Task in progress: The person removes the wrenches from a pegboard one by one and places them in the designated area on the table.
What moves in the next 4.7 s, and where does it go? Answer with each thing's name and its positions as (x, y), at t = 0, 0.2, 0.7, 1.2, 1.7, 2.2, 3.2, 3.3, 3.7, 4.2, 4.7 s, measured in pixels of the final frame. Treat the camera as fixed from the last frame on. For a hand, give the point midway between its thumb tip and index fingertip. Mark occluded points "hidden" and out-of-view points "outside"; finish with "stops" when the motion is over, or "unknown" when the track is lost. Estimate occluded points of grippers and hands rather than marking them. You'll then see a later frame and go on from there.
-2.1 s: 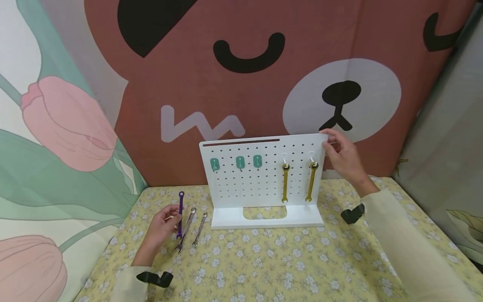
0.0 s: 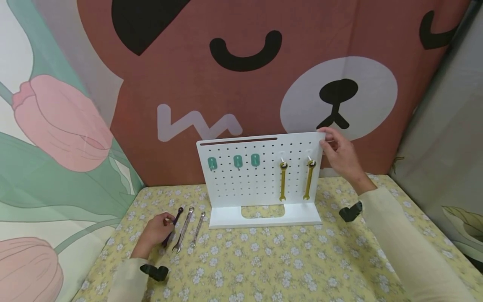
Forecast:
left hand: (175, 224) (175, 223) (188, 217) (222, 208) (257, 197) (275, 188) (287, 182) (288, 183) (288, 186) (288, 184) (289, 182)

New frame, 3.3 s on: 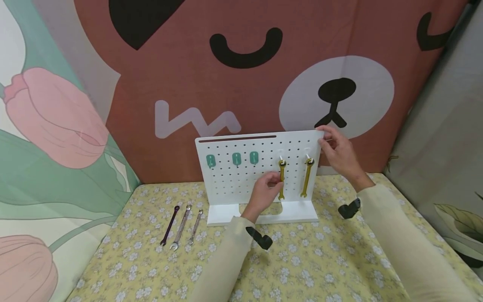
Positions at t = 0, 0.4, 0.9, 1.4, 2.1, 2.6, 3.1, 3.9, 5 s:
gold wrench: (281, 180) (282, 182) (283, 185) (284, 187) (288, 189) (288, 189) (289, 188) (258, 201) (192, 213)
left hand: (286, 181) (286, 184) (286, 182) (287, 180) (290, 180) (290, 178) (291, 178) (261, 190) (196, 202)

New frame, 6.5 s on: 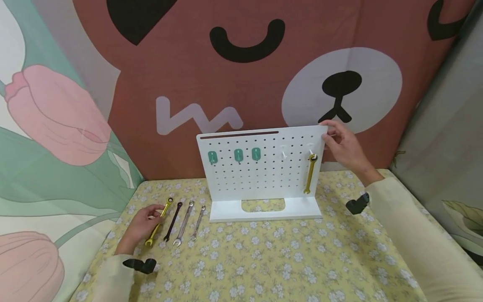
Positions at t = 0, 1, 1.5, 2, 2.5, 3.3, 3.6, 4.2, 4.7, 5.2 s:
left hand: (166, 214) (164, 217) (165, 218) (169, 214) (192, 208) (255, 205) (278, 198) (300, 178) (313, 173) (316, 178)

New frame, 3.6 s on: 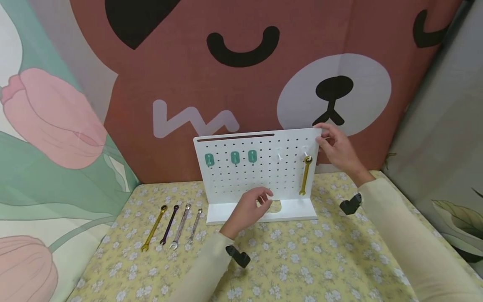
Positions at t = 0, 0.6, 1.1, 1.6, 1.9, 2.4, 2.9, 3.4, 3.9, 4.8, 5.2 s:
gold wrench: (305, 175) (305, 175) (306, 175) (306, 180) (308, 181) (311, 185) (314, 183) (315, 181) (313, 185) (281, 205) (255, 210)
left hand: (274, 199) (296, 180) (308, 175) (311, 179) (313, 181) (315, 175) (318, 174) (318, 172) (317, 173) (287, 193) (261, 198)

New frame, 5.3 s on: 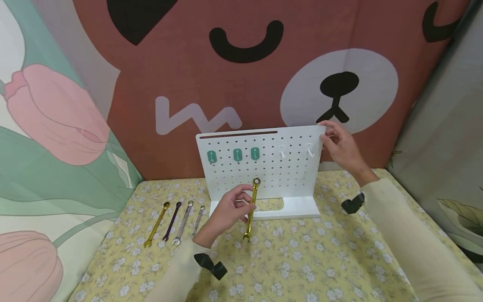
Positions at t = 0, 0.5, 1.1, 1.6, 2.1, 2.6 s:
gold wrench: (251, 209) (217, 212) (170, 213) (147, 220) (147, 221) hidden
left hand: (257, 197) (222, 200) (175, 201) (153, 209) (151, 212) unknown

